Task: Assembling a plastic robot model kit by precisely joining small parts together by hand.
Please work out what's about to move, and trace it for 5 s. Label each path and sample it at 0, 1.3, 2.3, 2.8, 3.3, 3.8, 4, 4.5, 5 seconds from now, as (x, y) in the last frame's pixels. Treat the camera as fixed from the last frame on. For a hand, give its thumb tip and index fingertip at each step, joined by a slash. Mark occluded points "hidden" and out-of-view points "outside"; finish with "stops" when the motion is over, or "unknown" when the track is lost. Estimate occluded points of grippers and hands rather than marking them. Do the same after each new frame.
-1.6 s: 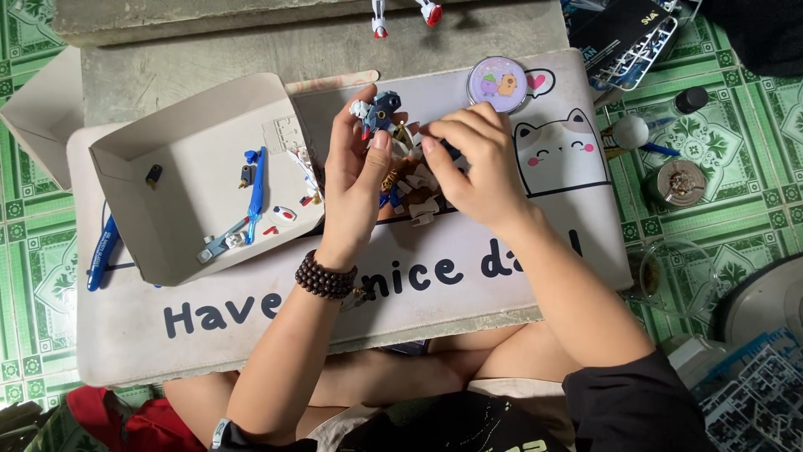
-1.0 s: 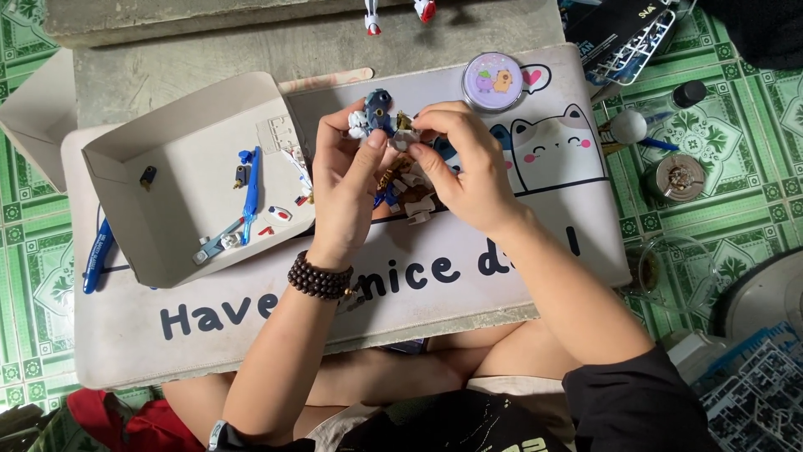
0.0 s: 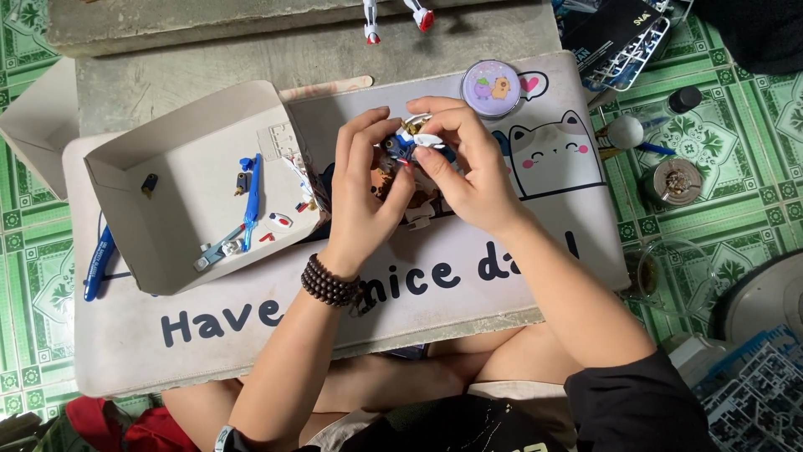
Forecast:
blue and white robot torso: (399, 146) (389, 150) (391, 155) (393, 159) (386, 149) (383, 152) (385, 156) hidden hidden
left hand: (409, 162)/(401, 119) (403, 155)/(389, 135) (402, 157)/(389, 137) (404, 157)/(392, 139) (402, 160)/(383, 120) (413, 156)/(397, 124) (410, 151)/(400, 122) (412, 147)/(407, 131) (409, 148)/(406, 141)
right hand: (418, 146)/(424, 134) (405, 147)/(425, 132) (408, 155)/(427, 141) (407, 158)/(430, 143) (421, 147)/(425, 131) (440, 132)/(433, 117) (426, 143)/(417, 129) (431, 138)/(412, 122) (420, 144)/(403, 129)

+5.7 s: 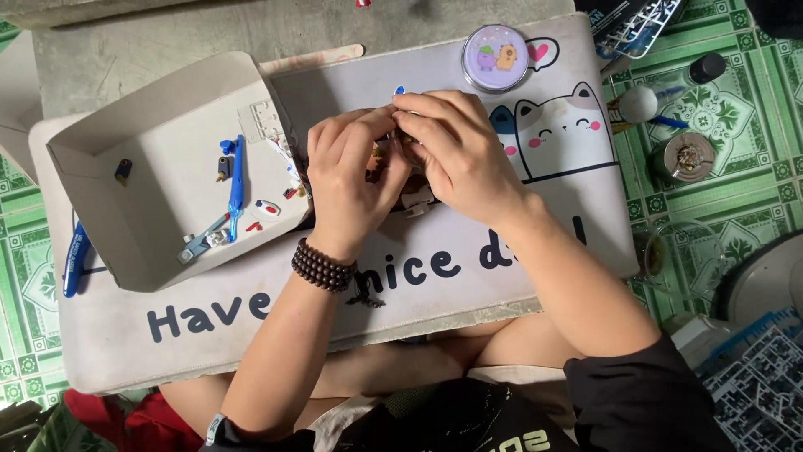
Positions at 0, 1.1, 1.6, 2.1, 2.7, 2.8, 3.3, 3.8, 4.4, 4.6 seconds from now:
blue and white robot torso: hidden hidden (412, 144) (391, 137) (394, 144) (396, 143) hidden hidden hidden hidden
gold and white robot part: (398, 128) (407, 123) (433, 128) (415, 126) (413, 122) (414, 122) (412, 130) (411, 129) (420, 135) (422, 136)
left hand: (394, 145)/(394, 122) (384, 143)/(392, 125) (376, 147)/(388, 141) (412, 155)/(397, 103) (403, 149)/(407, 114) (403, 152)/(406, 113) (405, 152)/(409, 119) (401, 151)/(406, 116) (405, 149)/(414, 123) (409, 153)/(416, 124)
right hand: (412, 137)/(395, 118) (409, 130)/(397, 111) (431, 135)/(417, 113) (411, 140)/(412, 107) (424, 132)/(406, 109) (425, 127)/(405, 111) (427, 134)/(401, 107) (426, 133)/(401, 104) (432, 134)/(404, 119) (437, 135)/(407, 119)

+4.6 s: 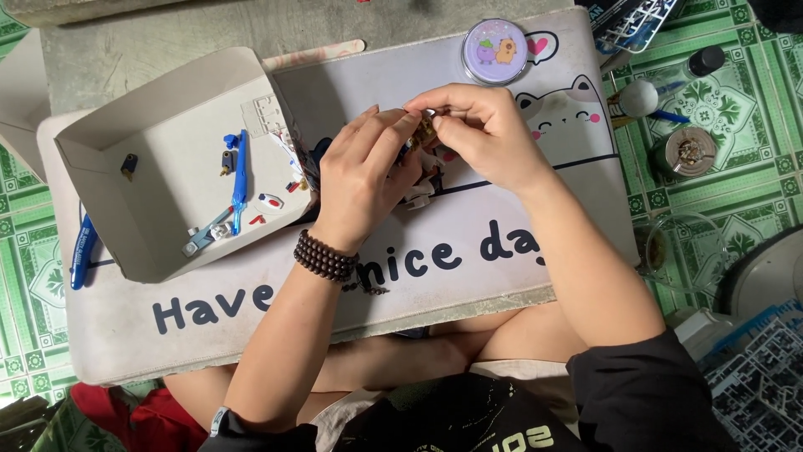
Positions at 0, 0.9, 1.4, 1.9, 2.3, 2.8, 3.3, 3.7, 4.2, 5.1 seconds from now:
blue and white robot torso: hidden hidden (386, 136) (402, 127) (412, 126) (414, 130) (418, 118) (422, 121) (432, 117) (429, 122)
gold and white robot part: (424, 127) (414, 122) (411, 114) (376, 98) (382, 99) (380, 103) (385, 99) (389, 104) (399, 121) hidden
left hand: (412, 143)/(418, 114) (407, 143)/(406, 109) (408, 133)/(397, 103) (390, 118)/(376, 73) (399, 120)/(381, 85) (401, 120)/(382, 86) (404, 123)/(384, 80) (402, 122)/(389, 88) (418, 132)/(407, 103) (408, 129)/(410, 121)
right hand: (439, 125)/(409, 109) (426, 120)/(403, 96) (433, 111)/(411, 95) (437, 125)/(408, 111) (399, 170)/(396, 86) (397, 159)/(390, 93) (409, 151)/(399, 91) (423, 148)/(402, 97) (433, 140)/(418, 102) (429, 138)/(416, 112)

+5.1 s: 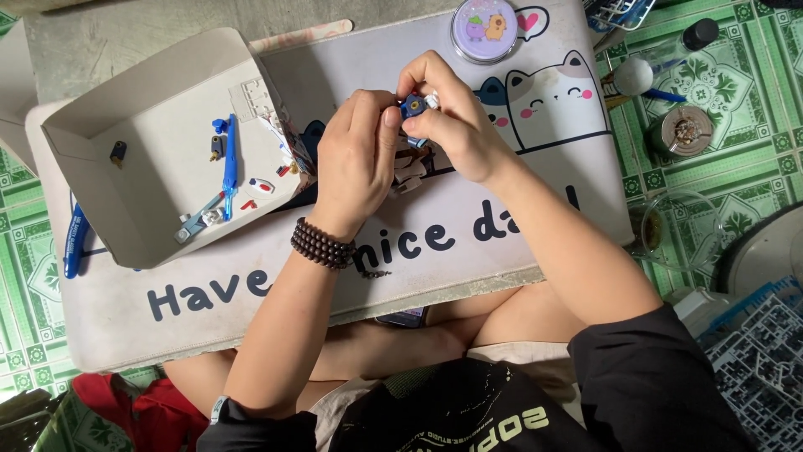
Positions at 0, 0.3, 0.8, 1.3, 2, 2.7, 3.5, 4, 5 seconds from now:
blue and white robot torso: (415, 107) (413, 114) (418, 106) (417, 126) (421, 120) (407, 122) (398, 106) (411, 120) (405, 130)
gold and white robot part: hidden hidden (383, 95) (390, 125) (388, 131) (367, 101) (374, 111) stops
left hand: (394, 114)/(396, 106) (392, 106)/(398, 96) (366, 105)/(388, 75) (372, 110)/(391, 121) (423, 144)/(399, 128) (383, 111)/(385, 125) (341, 106)/(375, 109) (370, 100)/(382, 119) (366, 103)/(390, 146)
right hand: (416, 123)/(402, 97) (405, 130)/(403, 94) (407, 127)/(410, 85) (404, 142)/(402, 111) (415, 131)/(402, 115) (408, 121)/(393, 113) (400, 111)/(399, 113) (392, 128)/(376, 100) (386, 132)/(379, 104)

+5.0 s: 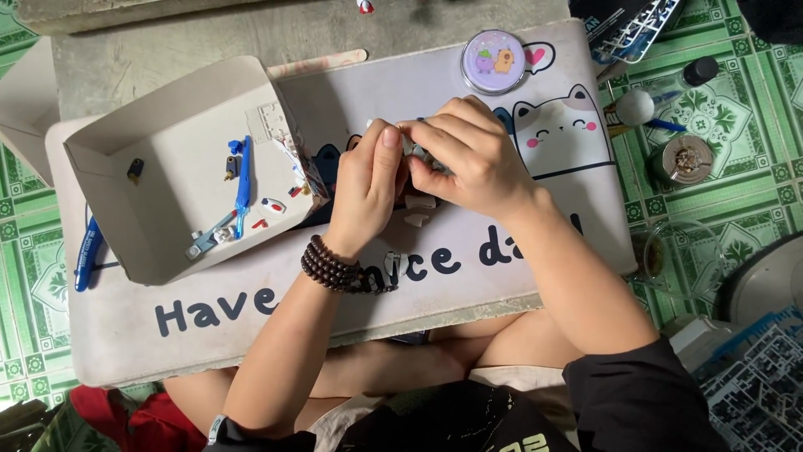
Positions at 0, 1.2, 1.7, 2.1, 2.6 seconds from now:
blue and white robot torso: (423, 153) (443, 155) stops
gold and white robot part: (399, 136) (400, 144) (403, 151) stops
right hand: (404, 155)/(399, 129) (408, 163)/(404, 132) (392, 179)/(411, 143) (394, 173)/(411, 144) (395, 181)/(414, 148)

